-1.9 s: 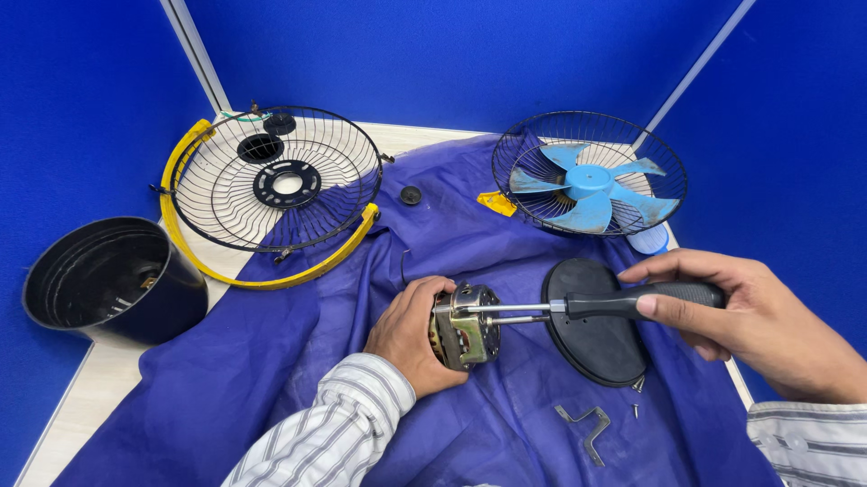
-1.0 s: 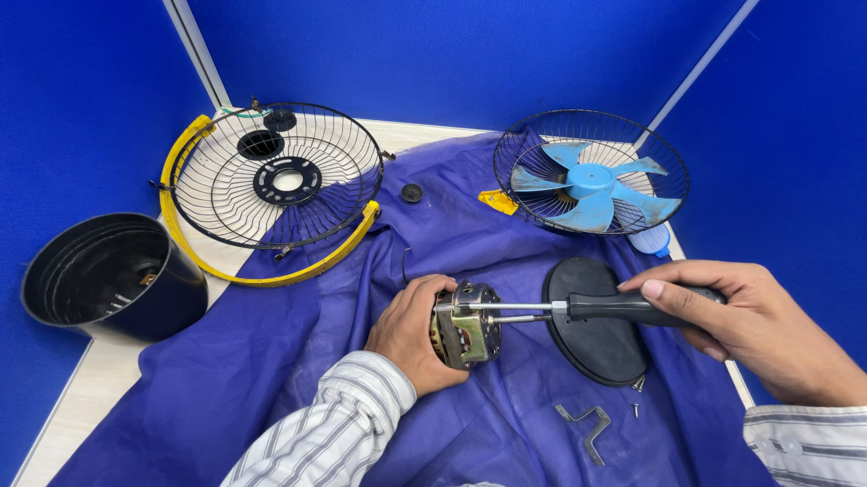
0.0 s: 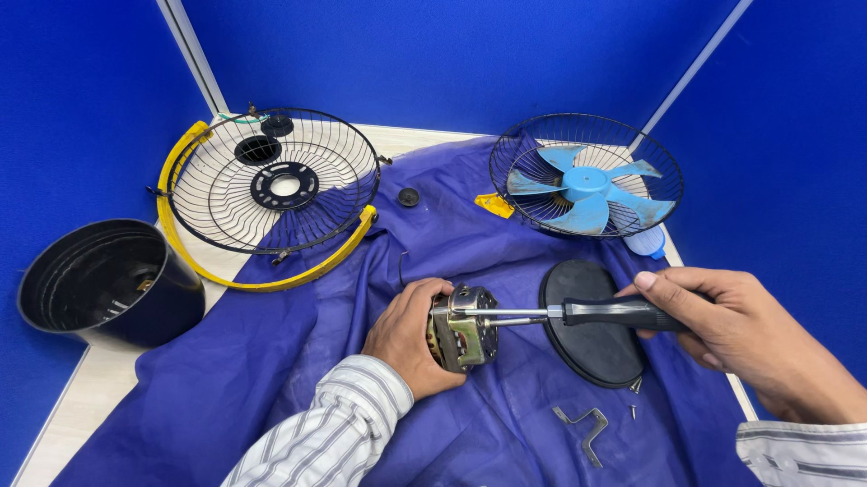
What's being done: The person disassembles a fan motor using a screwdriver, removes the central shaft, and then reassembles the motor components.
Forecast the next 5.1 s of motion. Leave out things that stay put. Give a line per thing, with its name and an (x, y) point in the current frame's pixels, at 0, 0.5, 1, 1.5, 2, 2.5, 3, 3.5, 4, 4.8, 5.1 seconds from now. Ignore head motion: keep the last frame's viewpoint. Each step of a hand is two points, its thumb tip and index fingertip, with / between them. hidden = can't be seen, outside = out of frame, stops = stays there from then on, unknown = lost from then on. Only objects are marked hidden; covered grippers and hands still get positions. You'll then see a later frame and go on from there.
black-handled screwdriver: (591, 313) (585, 313) (583, 291) (578, 307) (578, 298) (578, 302) (573, 287) (576, 291) (608, 244) (568, 272) (564, 273)
metal fan motor with shaft: (461, 330) (458, 330) (460, 328) (459, 325) (459, 328) (460, 323) (461, 323) (464, 326) (462, 326) (444, 346) (442, 347)
left hand: (461, 371)/(448, 289) (460, 369)/(443, 288) (462, 364)/(444, 286) (460, 357)/(440, 286) (462, 358)/(440, 286) (459, 354)/(440, 281) (461, 352)/(444, 282) (463, 359)/(443, 285) (474, 370)/(443, 289) (445, 394)/(421, 325) (446, 393)/(419, 325)
right hand: (649, 281)/(633, 300) (638, 322)/(634, 282) (634, 301)/(633, 262) (611, 313)/(616, 272) (626, 326)/(613, 271) (611, 316)/(617, 302) (619, 309)/(592, 264) (603, 309)/(602, 286) (645, 276)/(646, 255) (595, 291)/(586, 254) (593, 293)/(584, 255)

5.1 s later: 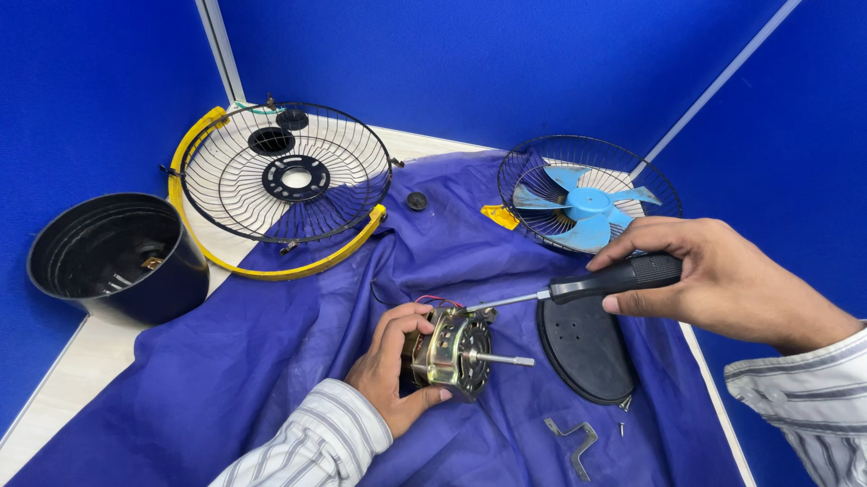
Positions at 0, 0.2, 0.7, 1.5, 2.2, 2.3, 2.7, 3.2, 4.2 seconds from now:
black-handled screwdriver: (574, 288) (572, 286) (572, 290) (569, 293) (563, 315) (555, 308) (552, 310) (548, 306) (551, 295)
left hand: (447, 397)/(427, 327) (446, 397)/(426, 328) (446, 398)/(426, 328) (447, 396)/(425, 328) (447, 398)/(448, 301) (446, 397)/(448, 303) (448, 398)/(448, 304) (445, 397)/(444, 304) (456, 386)/(449, 296)
right hand: (602, 309)/(595, 272) (607, 305)/(592, 272) (605, 311)/(592, 283) (598, 307)/(597, 285) (604, 339)/(587, 305) (601, 330)/(580, 304) (587, 335)/(566, 304) (572, 332)/(556, 297) (576, 319)/(566, 275)

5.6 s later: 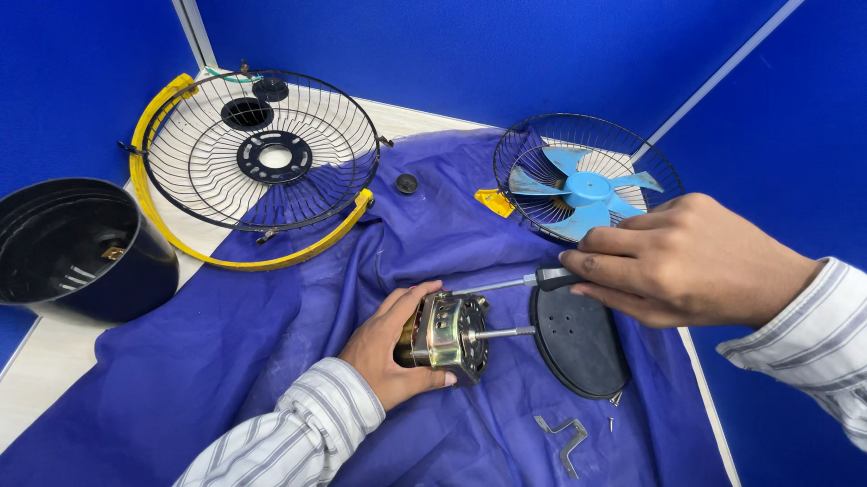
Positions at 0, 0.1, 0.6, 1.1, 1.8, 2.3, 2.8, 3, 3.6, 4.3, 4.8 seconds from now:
black-handled screwdriver: (555, 277) (554, 276) (525, 268) (530, 282) (602, 305) (624, 343) (620, 368) (618, 369) (621, 369) (616, 371) (610, 379)
metal fan motor with shaft: (443, 334) (441, 336) (437, 345) (436, 342) (468, 349) (477, 358) stops
left hand: (449, 384)/(441, 285) (447, 386)/(438, 288) (439, 394)/(419, 292) (436, 392)/(416, 290) (465, 401)/(464, 290) (478, 400)/(493, 313) stops
right hand: (587, 292)/(572, 259) (581, 294)/(564, 258) (549, 287)/(528, 256) (537, 297)/(535, 271) (632, 329)/(606, 283) (652, 367)/(633, 330) (640, 389)/(630, 366) (638, 391)/(627, 364) (638, 388)/(626, 361) (637, 393)/(627, 370) (629, 386)/(623, 384)

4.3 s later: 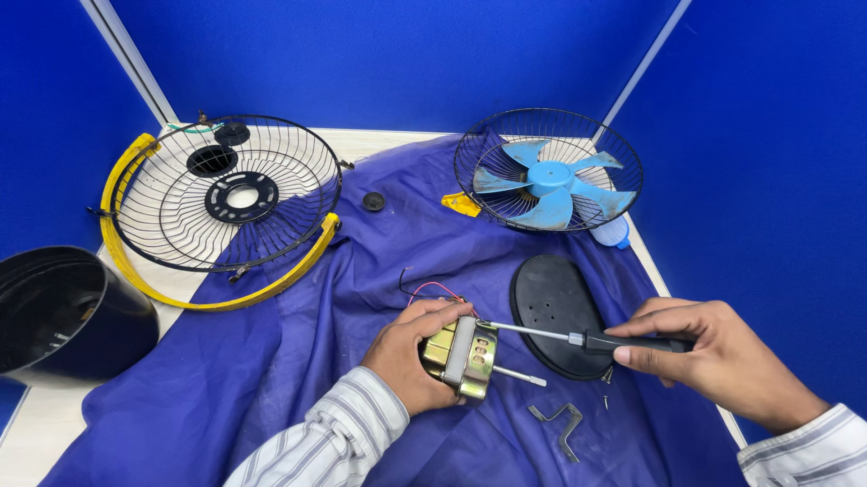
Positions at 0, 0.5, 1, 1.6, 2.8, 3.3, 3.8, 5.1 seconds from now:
black-handled screwdriver: (597, 341) (594, 350) (593, 350) (586, 340) (593, 346) (556, 335) (546, 362) (542, 362)
metal fan motor with shaft: (458, 354) (460, 353) (459, 353) (457, 352) (457, 348) (460, 346) (465, 341) (408, 334)
left hand: (470, 395)/(469, 307) (468, 397)/(469, 306) (468, 399)/(471, 309) (470, 395)/(469, 307) (458, 394)/(444, 284) (448, 381)/(424, 322) (453, 372)/(433, 319) (400, 344)/(377, 308)
right hand: (619, 358)/(607, 338) (611, 353)/(607, 353) (614, 366)/(611, 343) (596, 356)/(595, 327) (603, 334)/(631, 373) (565, 359)/(573, 329) (551, 391)/(549, 338) (498, 355)/(512, 282)

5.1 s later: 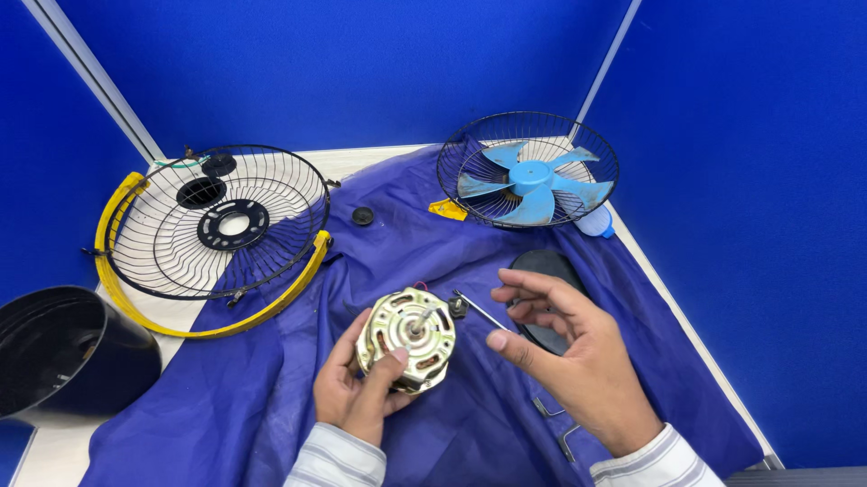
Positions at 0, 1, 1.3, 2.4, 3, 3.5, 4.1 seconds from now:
metal fan motor with shaft: (406, 340) (395, 341) (373, 316) (368, 332) stops
left hand: (398, 349)/(375, 317) (361, 348)/(384, 327) (342, 320)/(361, 306) (350, 328)/(356, 315) (346, 329)/(355, 317) stops
right hand: (490, 350)/(500, 279) (474, 394)/(471, 355) (465, 419)/(458, 384) (459, 426)/(451, 397) (449, 436)/(441, 409) (444, 430)/(437, 408) (438, 427)/(435, 409)

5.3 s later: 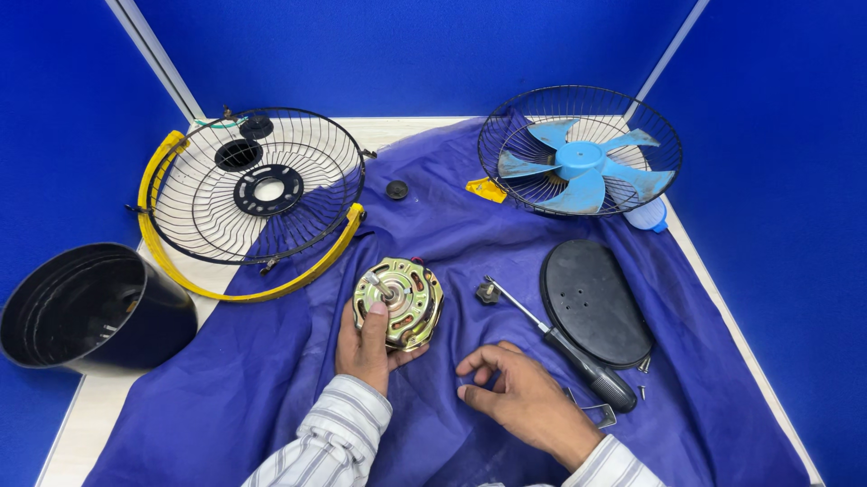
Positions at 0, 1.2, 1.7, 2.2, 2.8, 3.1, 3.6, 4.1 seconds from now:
metal fan motor with shaft: (397, 304) (432, 324) (435, 326) (432, 319) stops
wire fan guard with yellow bracket: (263, 189) (263, 189) (263, 189) (277, 176) (264, 69) (384, 55) (446, 105) (247, 138)
left hand: (375, 302)/(387, 290) (314, 298)/(304, 278) (234, 242)/(232, 263) (237, 220)/(238, 228) (192, 172)/(168, 152) (301, 173)/(283, 158) (354, 229)/(332, 195) (232, 232)/(206, 224)
right hand: (458, 397)/(462, 376) (416, 365)/(443, 285) (419, 367)/(449, 282) (415, 367)/(447, 282) (408, 365)/(448, 282) stops

